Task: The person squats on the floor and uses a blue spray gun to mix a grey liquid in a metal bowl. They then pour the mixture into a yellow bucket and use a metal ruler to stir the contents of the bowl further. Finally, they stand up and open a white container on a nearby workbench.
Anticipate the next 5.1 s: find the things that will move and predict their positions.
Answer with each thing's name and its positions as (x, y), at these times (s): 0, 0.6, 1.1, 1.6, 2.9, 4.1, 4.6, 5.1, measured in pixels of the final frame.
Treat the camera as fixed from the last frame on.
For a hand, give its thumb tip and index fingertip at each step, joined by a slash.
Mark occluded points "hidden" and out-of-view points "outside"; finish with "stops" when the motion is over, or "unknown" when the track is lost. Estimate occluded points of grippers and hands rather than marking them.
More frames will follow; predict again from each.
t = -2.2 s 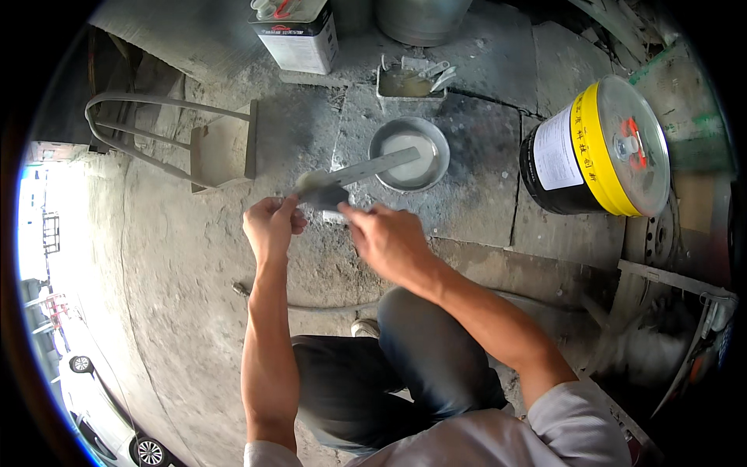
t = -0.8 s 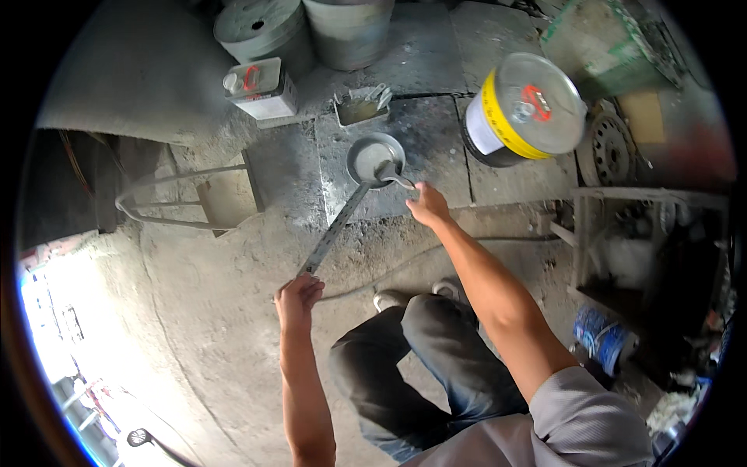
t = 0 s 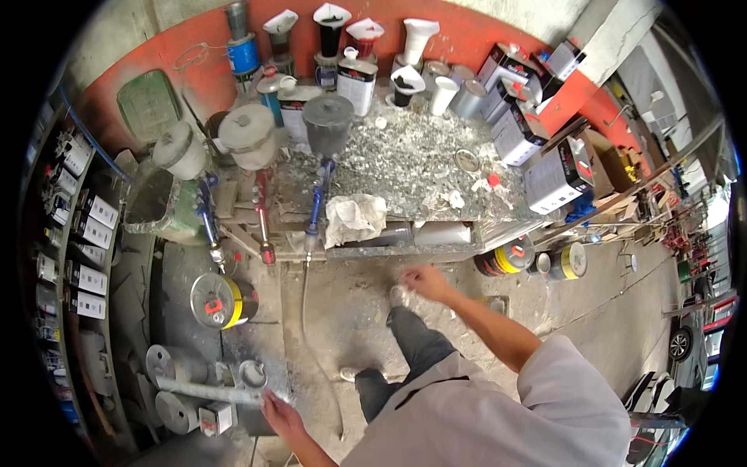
long metal mixing ruler: (211, 391) (205, 267) (405, 100) (456, 117) (484, 150) (447, 94) (425, 108) (462, 132)
stained white rag: (355, 218) (342, 228) (417, 173) (426, 159) (496, 115) (453, 148) (450, 189) (451, 125)
left hand: (263, 397)/(263, 389) (312, 308)/(303, 307) (423, 173)/(419, 169) (436, 181)/(437, 179) (460, 197)/(458, 200) (426, 156)/(426, 160) (445, 121)/(444, 123) (464, 151)/(452, 153)
right hand: (404, 280)/(401, 276) (362, 224)/(360, 215) (449, 153)/(426, 155) (444, 154)/(437, 158) (507, 109)/(498, 114) (465, 132)/(454, 138) (462, 168)/(448, 173) (463, 119)/(456, 123)

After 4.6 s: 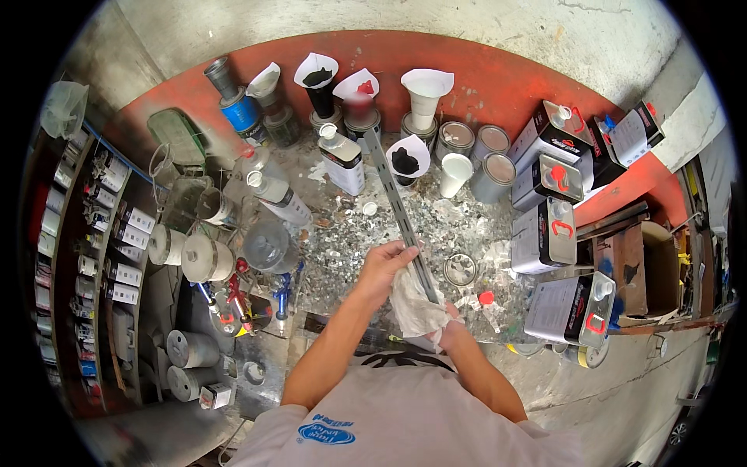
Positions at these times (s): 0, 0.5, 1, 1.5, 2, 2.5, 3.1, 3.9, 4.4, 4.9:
long metal mixing ruler: (400, 216) (437, 256) (404, 258) (205, 185) hidden hidden hidden hidden hidden hidden
stained white rag: (418, 307) (433, 236) (476, 199) (237, 119) (308, 145) (367, 250) stops
red screw cap: (486, 299) (486, 299) (486, 299) (486, 299) (486, 299) (518, 268) (559, 222) (562, 207) stops
left hand: (409, 248)/(413, 245) (428, 286)/(415, 282) (340, 291)/(331, 278) (288, 335)/(285, 328) (292, 329)/(293, 323) (325, 323)/(328, 317) (463, 307)/(470, 294) (540, 262)/(547, 252) stops
right hand: (434, 290)/(415, 294) (441, 241)/(437, 238) (474, 199)/(475, 191) (225, 141)/(226, 128) (304, 166)/(302, 149) (459, 298)/(459, 282) (559, 233)/(560, 219) (567, 213)/(563, 202) (572, 203)/(568, 194) (565, 205)/(571, 210)

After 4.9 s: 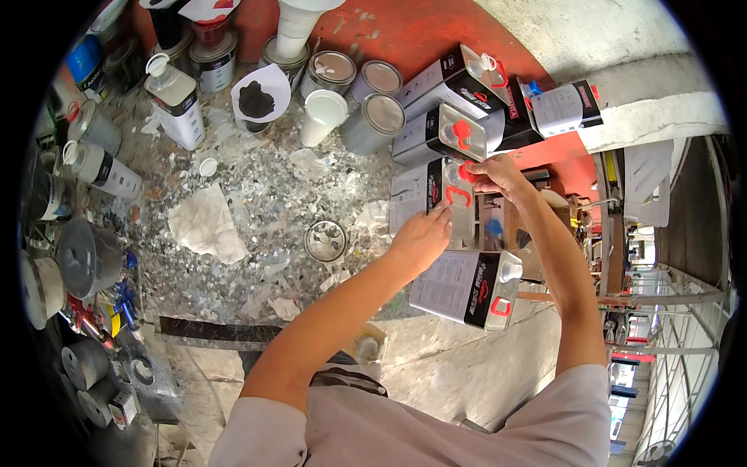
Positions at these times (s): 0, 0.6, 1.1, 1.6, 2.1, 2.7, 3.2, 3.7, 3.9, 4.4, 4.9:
workbench drawer: (231, 335) (231, 335) (231, 335) (243, 320) (239, 335) (245, 329) stops
roll of white wiping paper: (287, 326) (287, 326) (287, 326) (287, 326) (277, 334) (266, 377) (283, 412) (288, 403) (284, 400) (253, 373) (300, 358)
sheet of white wiping paper: hidden hidden hidden hidden hidden hidden hidden (331, 416) (309, 413) (358, 439) (380, 399)
left hand: (435, 236)/(444, 223) (427, 236)/(441, 222) (313, 325)/(330, 308) (205, 355)/(204, 332) (208, 378)/(199, 360) (256, 374)/(262, 359) (243, 380)/(290, 367) (277, 387)/(298, 371) (284, 389)/(299, 375) (260, 373)/(251, 338) (375, 404)/(370, 395)
right hand: (467, 167)/(473, 174) (468, 173)/(469, 165) (426, 273)/(427, 258) (262, 340)/(265, 333) (287, 341)/(298, 323) (270, 395)/(295, 372) (324, 419)/(317, 391) (360, 405)/(367, 390) (314, 412)/(326, 402) (363, 443)/(366, 438) (376, 424)/(387, 402)

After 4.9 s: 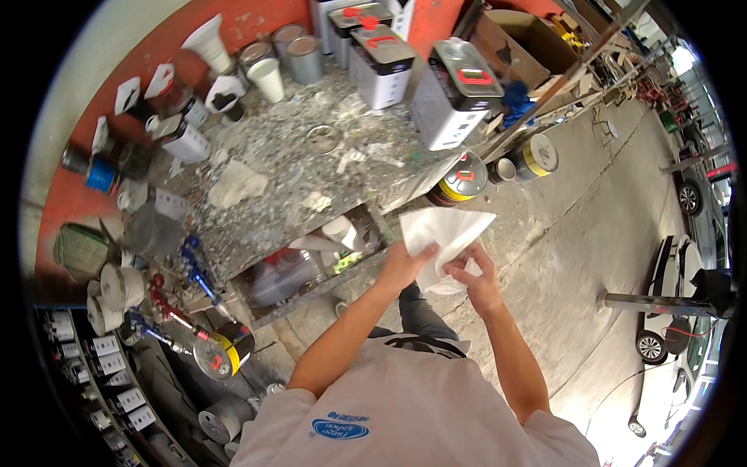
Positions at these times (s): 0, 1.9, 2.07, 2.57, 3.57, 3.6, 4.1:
sheet of white wiping paper: (444, 242) (452, 115) (451, 112) (506, 127) (518, 156) stops
large white and black solvent can with red handle: (454, 93) (431, 83) (432, 80) (443, 86) (504, 120) stops
left hand: (437, 246)/(435, 246) (443, 131)/(393, 92) (439, 119)/(387, 78) (443, 112)/(405, 62) (511, 164)/(545, 131) stops
right hand: (454, 273)/(456, 245) (456, 115)/(455, 117) (446, 123)/(444, 125) (519, 130)/(506, 131) (534, 169)/(524, 167) (533, 169)/(523, 167) (534, 163)/(524, 161)

